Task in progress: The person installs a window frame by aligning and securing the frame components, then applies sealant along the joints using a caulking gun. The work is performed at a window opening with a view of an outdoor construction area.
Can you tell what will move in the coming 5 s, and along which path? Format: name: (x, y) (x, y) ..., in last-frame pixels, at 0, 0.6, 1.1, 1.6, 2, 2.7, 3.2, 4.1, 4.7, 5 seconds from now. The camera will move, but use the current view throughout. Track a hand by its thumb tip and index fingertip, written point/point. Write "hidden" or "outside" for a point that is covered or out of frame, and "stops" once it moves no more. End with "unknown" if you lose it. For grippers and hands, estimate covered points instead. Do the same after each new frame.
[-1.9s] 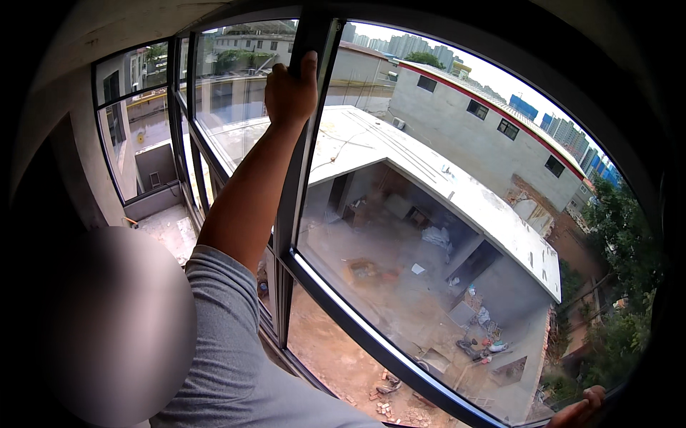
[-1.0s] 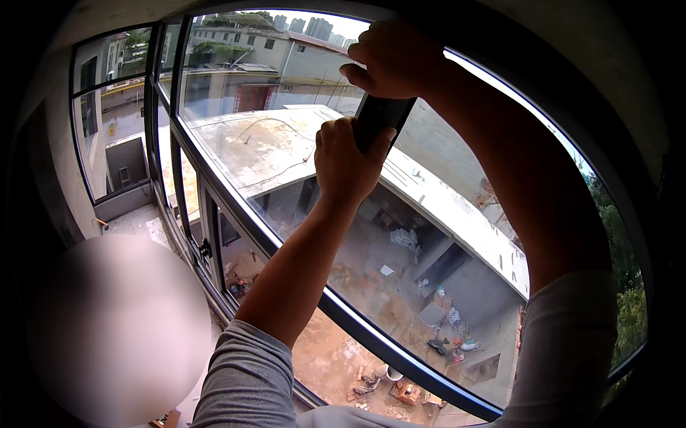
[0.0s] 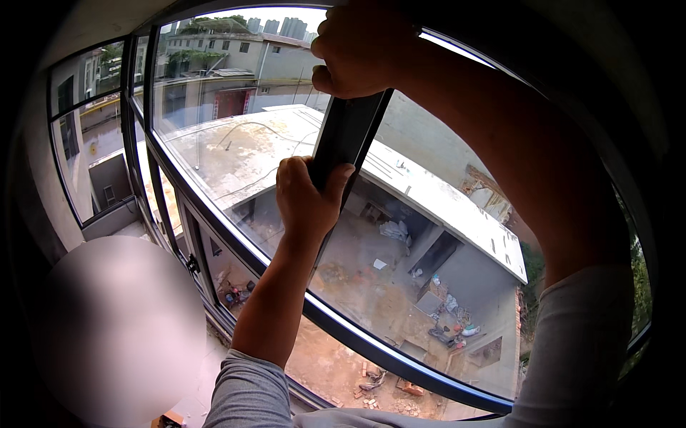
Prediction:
large black-framed glass window sash: (461, 212) (455, 207) (469, 218) (490, 256) (495, 260) (494, 265) (494, 269) (492, 273) (492, 272) (490, 265)
left hand: (351, 164)/(314, 162) (316, 235)/(293, 236) (305, 229)/(289, 230) (313, 108)/(310, 113) (320, 101)/(312, 107) (321, 102)/(314, 104) (322, 106)/(313, 106) (317, 99)/(311, 106) (324, 89)/(313, 101) (326, 82)/(315, 96)
right hand: (315, 65)/(344, 52) (328, 54)/(351, 42) (521, 189)/(525, 182) (569, 257)/(572, 244) (570, 261)/(574, 248) (569, 263)/(574, 248) (569, 263)/(574, 250) (566, 265)/(572, 252) (565, 264)/(571, 253) (569, 261)/(573, 247)

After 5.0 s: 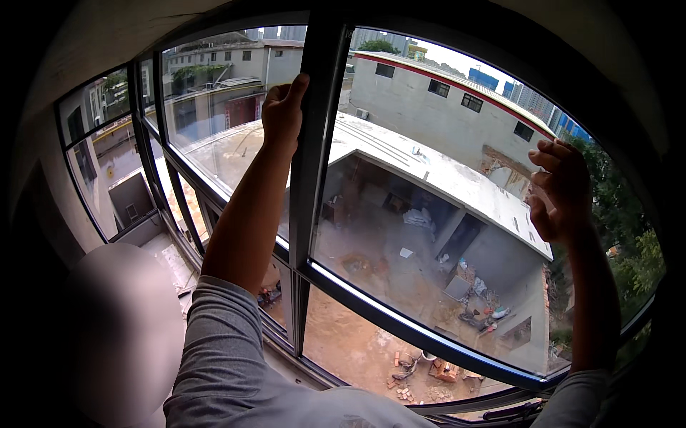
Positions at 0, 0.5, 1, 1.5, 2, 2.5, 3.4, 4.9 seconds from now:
large black-framed glass window sash: (456, 205) (440, 215) (448, 212) (450, 210) (447, 210) (451, 212) (453, 212) (562, 278)
left hand: (302, 81)/(299, 93) (295, 206)/(290, 203) (305, 225)/(290, 211) (303, 107)/(296, 97) (301, 109)/(298, 103) (300, 98)/(302, 100) (304, 105)/(296, 105) (389, 334)/(382, 309)
right hand: (538, 194)/(540, 181) (551, 182)/(553, 170) (549, 186)/(551, 175) (546, 188)/(550, 178) (547, 190)/(551, 177) (543, 190)/(547, 179) (544, 189)/(547, 179) (629, 326)/(625, 329)

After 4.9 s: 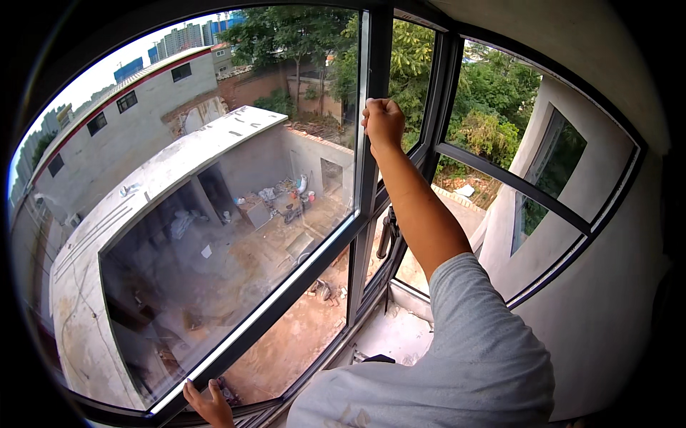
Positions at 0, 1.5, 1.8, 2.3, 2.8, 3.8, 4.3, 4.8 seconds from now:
large black-framed glass window sash: (209, 193) (200, 195) (200, 195) (197, 193) (202, 191) (219, 169) (223, 163) (223, 162)
left hand: (215, 381)/(190, 378) (233, 383)/(198, 378) (234, 384)/(199, 376) (237, 384)/(199, 375) (237, 381)/(199, 373) (234, 390)/(201, 380) stops
right hand: (364, 102)/(363, 108) (368, 81)/(369, 90) (370, 76)/(367, 86) (374, 77)/(371, 86) (373, 76)/(369, 82) (381, 82)/(384, 87) (386, 81)/(386, 85) (387, 79)/(385, 82)

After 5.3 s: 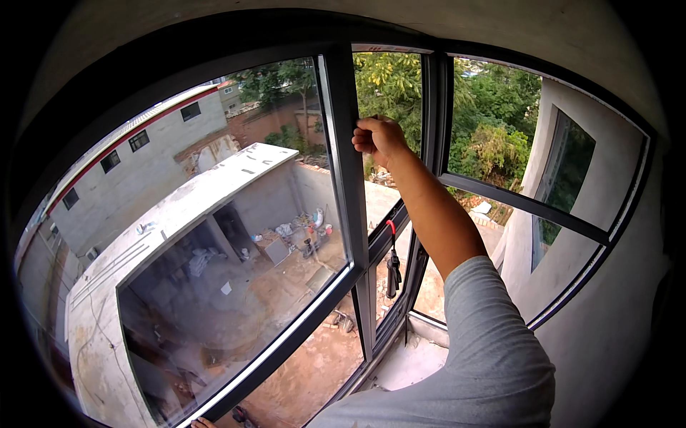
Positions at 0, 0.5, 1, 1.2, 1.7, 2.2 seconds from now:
large black-framed glass window sash: (200, 232) (199, 231) (202, 232) (197, 235) (204, 236) (204, 270)
left hand: outside/(205, 421) outside/(202, 419) outside/(203, 420) (237, 427)/(202, 417) outside/(199, 420) outside/(198, 423)
right hand: (359, 121)/(360, 125) (358, 106)/(365, 103) (342, 136)/(363, 119) (343, 134)/(366, 116) (362, 174)/(361, 172) (351, 148)/(361, 149)

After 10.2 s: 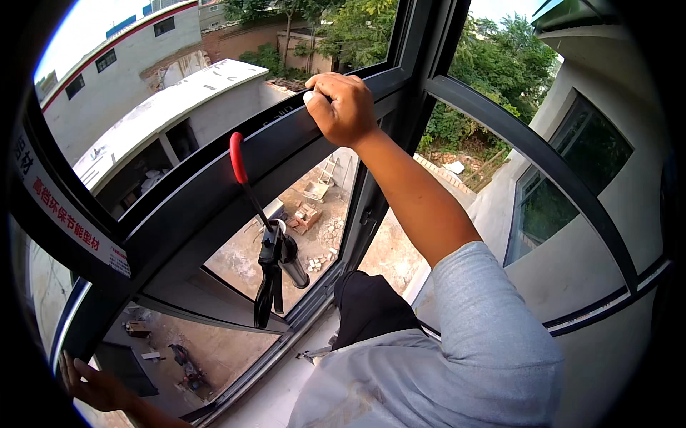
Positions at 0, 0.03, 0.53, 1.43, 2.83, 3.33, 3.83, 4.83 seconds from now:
right hand: (315, 96)/(319, 96) (315, 96)/(319, 96) (303, 97)/(311, 98) (308, 106)/(320, 104) (308, 121)/(308, 117) (299, 132)/(304, 131) (292, 134)/(305, 127) (315, 113)/(314, 108)

